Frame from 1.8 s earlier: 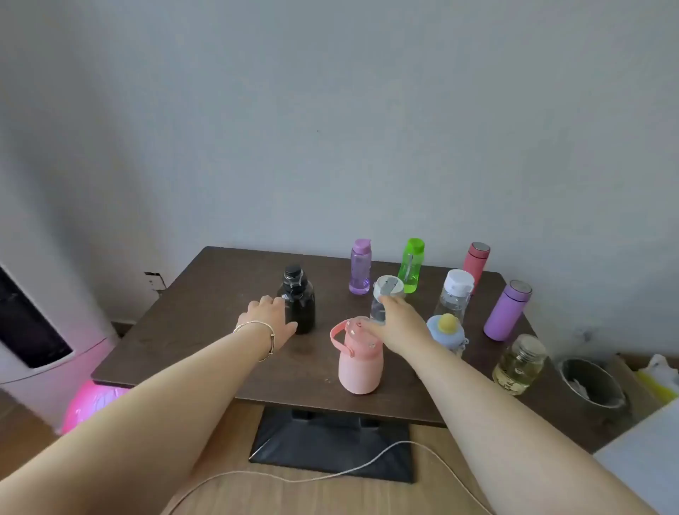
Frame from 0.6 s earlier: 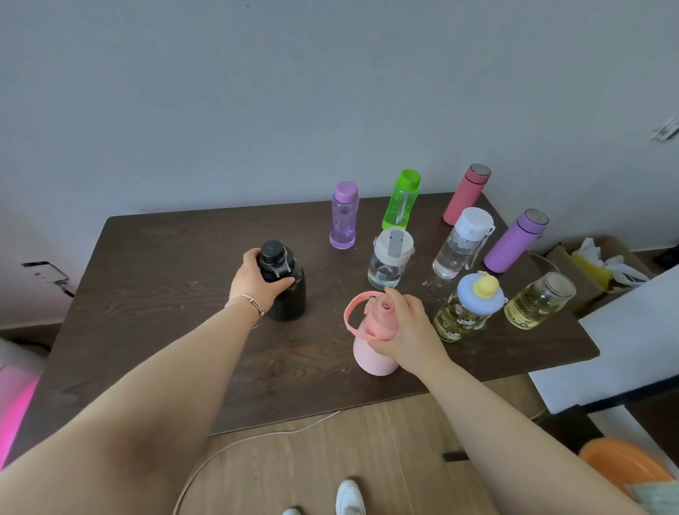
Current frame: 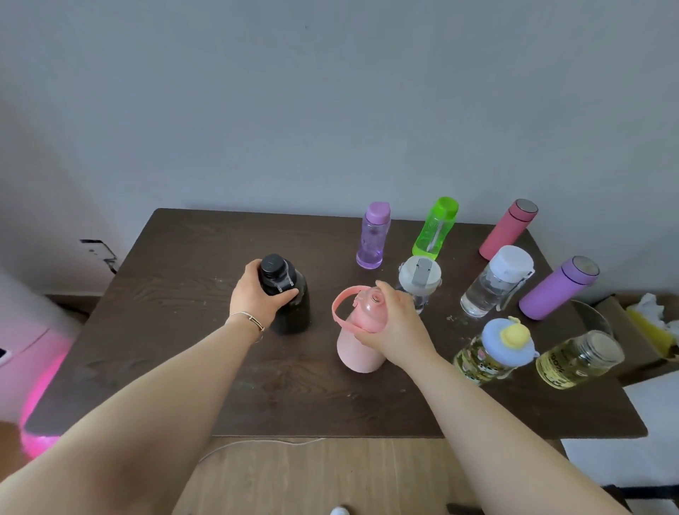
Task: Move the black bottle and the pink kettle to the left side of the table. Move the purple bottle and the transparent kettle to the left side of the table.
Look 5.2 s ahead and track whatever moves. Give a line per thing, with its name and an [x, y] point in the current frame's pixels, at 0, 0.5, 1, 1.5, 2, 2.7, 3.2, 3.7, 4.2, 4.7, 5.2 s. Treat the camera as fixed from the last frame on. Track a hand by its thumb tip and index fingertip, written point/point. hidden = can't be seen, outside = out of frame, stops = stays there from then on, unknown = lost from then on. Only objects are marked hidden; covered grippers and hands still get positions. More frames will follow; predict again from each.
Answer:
black bottle: [285, 296] [195, 271] [151, 223] [169, 206] [176, 205] stops
pink kettle with handle: [363, 330] [282, 272] [219, 234] [224, 210] [226, 211] [227, 210] stops
left hand: [296, 291]/[267, 264] [203, 261]/[169, 239] [149, 215]/[128, 192] [167, 197]/[147, 176] [172, 193]/[153, 173] [173, 192]/[144, 168] [177, 210]/[167, 171] [233, 231]/[227, 187] [325, 262]/[314, 219] [359, 246]/[343, 209] [380, 236]/[367, 214]
right hand: [351, 332]/[378, 281] [268, 272]/[287, 223] [192, 227]/[223, 190] [198, 201]/[223, 169] [203, 205]/[225, 173] [200, 201]/[226, 170] [231, 215]/[246, 188] [299, 238]/[322, 207] [396, 278]/[421, 247] [400, 277]/[425, 255] [401, 278]/[424, 256]

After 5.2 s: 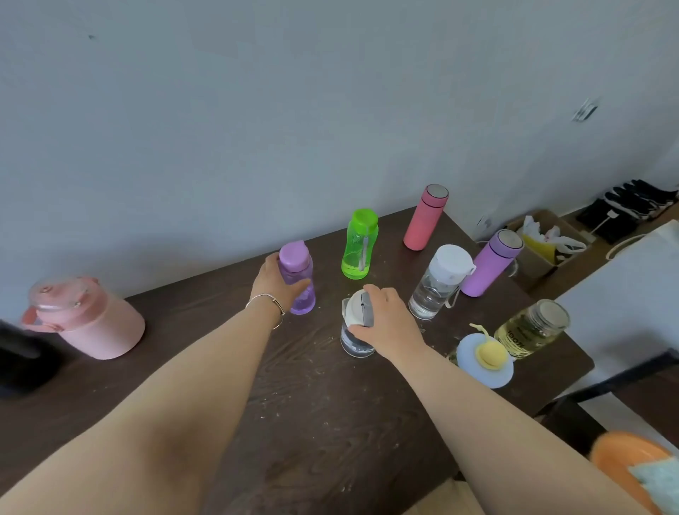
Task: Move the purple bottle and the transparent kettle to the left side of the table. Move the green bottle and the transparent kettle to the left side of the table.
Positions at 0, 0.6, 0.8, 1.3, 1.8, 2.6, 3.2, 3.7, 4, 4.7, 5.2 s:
translucent purple bottle: [298, 277] [276, 293] [238, 315] [58, 414] outside outside stops
short clear kettle with white and grey lid: [359, 323] [352, 324] [331, 323] [213, 363] [94, 401] [77, 397] [76, 397] [84, 397] stops
left hand: [308, 283]/[282, 259] [287, 296]/[260, 274] [250, 317]/[215, 294] [67, 415]/[6, 396] outside outside outside outside [61, 410]/outside [338, 331]/[300, 283] [376, 259]/[346, 220]
right hand: [351, 327]/[365, 289] [343, 327]/[355, 287] [322, 327]/[332, 285] [193, 374]/[203, 319] [46, 420]/[73, 357] [28, 415]/[57, 359] [33, 421]/[54, 356] [84, 406]/[90, 340] [192, 366]/[206, 303] [436, 293]/[452, 251] [448, 279]/[462, 242]

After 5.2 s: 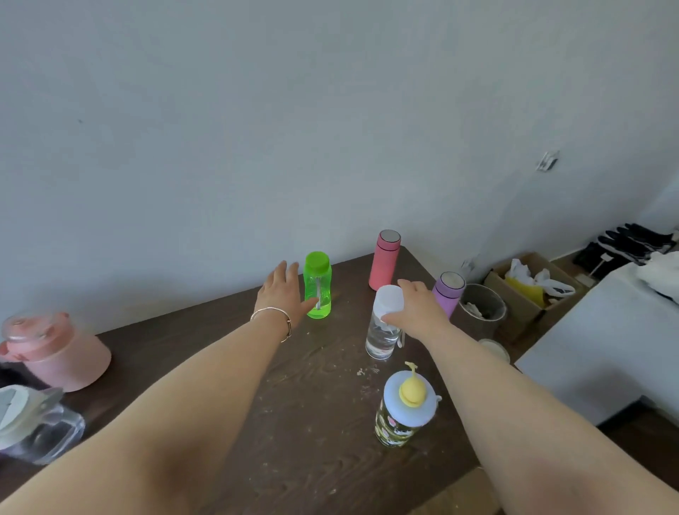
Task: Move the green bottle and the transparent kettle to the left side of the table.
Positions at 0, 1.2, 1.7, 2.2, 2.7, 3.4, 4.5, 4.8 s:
green bottle: [317, 285] [319, 287] [302, 308] [243, 361] [108, 429] outside outside outside
tall clear bottle with white lid: [385, 322] [389, 321] [375, 320] [319, 338] [240, 374] [69, 442] [46, 468] [43, 469]
left hand: [316, 297]/[292, 261] [331, 284]/[310, 271] [317, 304]/[294, 287] [260, 353]/[225, 327] [137, 411]/[94, 391] outside outside outside
right hand: [383, 317]/[400, 282] [382, 314]/[399, 283] [370, 317]/[382, 284] [316, 346]/[327, 297] [212, 397]/[229, 336] outside/[5, 417] outside outside

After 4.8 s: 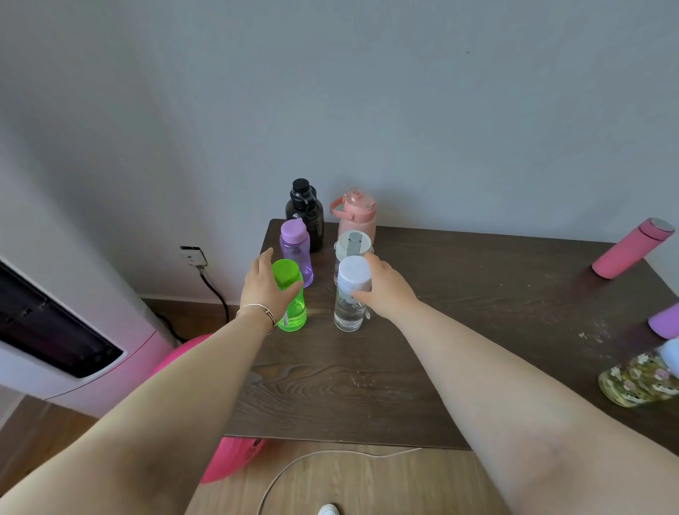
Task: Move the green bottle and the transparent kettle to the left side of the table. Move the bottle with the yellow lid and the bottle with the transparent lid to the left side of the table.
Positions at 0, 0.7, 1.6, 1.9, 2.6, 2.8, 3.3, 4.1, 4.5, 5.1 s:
patterned bottle with blue and yellow lid: [642, 377] [642, 377] [642, 377] [642, 377] [649, 370] [650, 368] [636, 368] [508, 363] [396, 353] [283, 344]
yellowish jar with transparent lid: outside outside outside outside outside outside outside [617, 379] [496, 366] [368, 352]
left hand: [301, 283]/[268, 251] [467, 292]/[444, 250] outside outside outside outside outside/[658, 337] [553, 382]/[513, 330] [425, 373]/[395, 324] [302, 356]/[270, 316]
right hand: [353, 292]/[364, 255] [541, 298]/[557, 269] outside outside outside outside outside [609, 389]/[648, 346] [484, 374]/[525, 331] [355, 363]/[385, 312]

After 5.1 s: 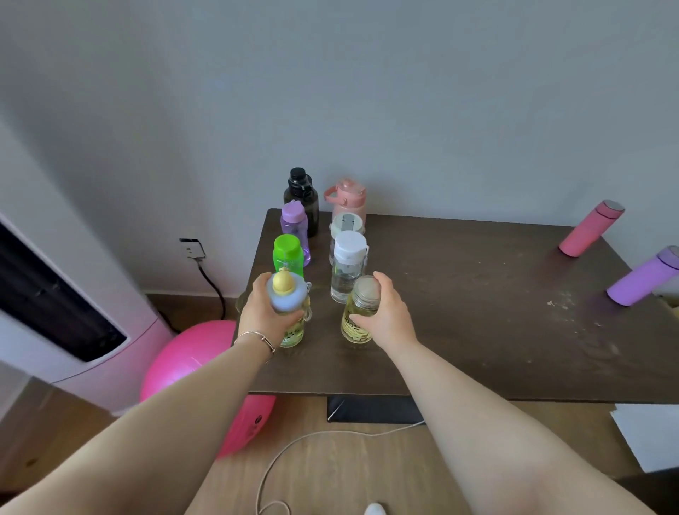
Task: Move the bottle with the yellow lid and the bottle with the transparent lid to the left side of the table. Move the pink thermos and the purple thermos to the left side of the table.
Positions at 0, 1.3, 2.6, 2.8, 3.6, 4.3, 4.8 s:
yellowish jar with transparent lid: [362, 309] [343, 319] [347, 313] stops
left hand: [306, 311]/[277, 278] [301, 319]/[270, 282] [456, 292]/[449, 252] [521, 300]/[512, 260] [611, 267]/[596, 236] [607, 228]/[585, 206] [605, 227]/[589, 212]
right hand: [351, 317]/[376, 273] [336, 332]/[356, 284] [515, 308]/[531, 282] [584, 312]/[602, 289] outside [652, 265]/outside [647, 266]/[675, 258]

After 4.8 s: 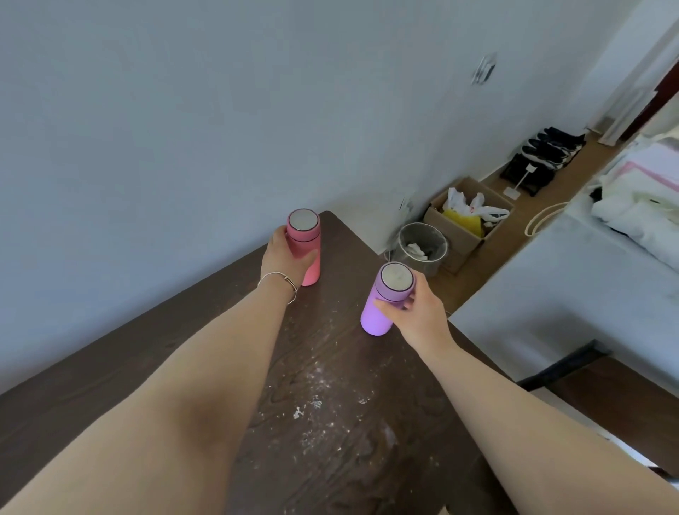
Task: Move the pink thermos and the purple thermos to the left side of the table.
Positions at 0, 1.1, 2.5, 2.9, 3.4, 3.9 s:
pink thermos: [304, 247] [301, 364] outside hidden hidden hidden
purple thermos: [386, 298] [397, 346] outside outside outside outside
left hand: [315, 251]/[290, 231] [321, 383]/[277, 349] unknown
right hand: [375, 307]/[399, 272] [409, 381]/[426, 336] outside unknown

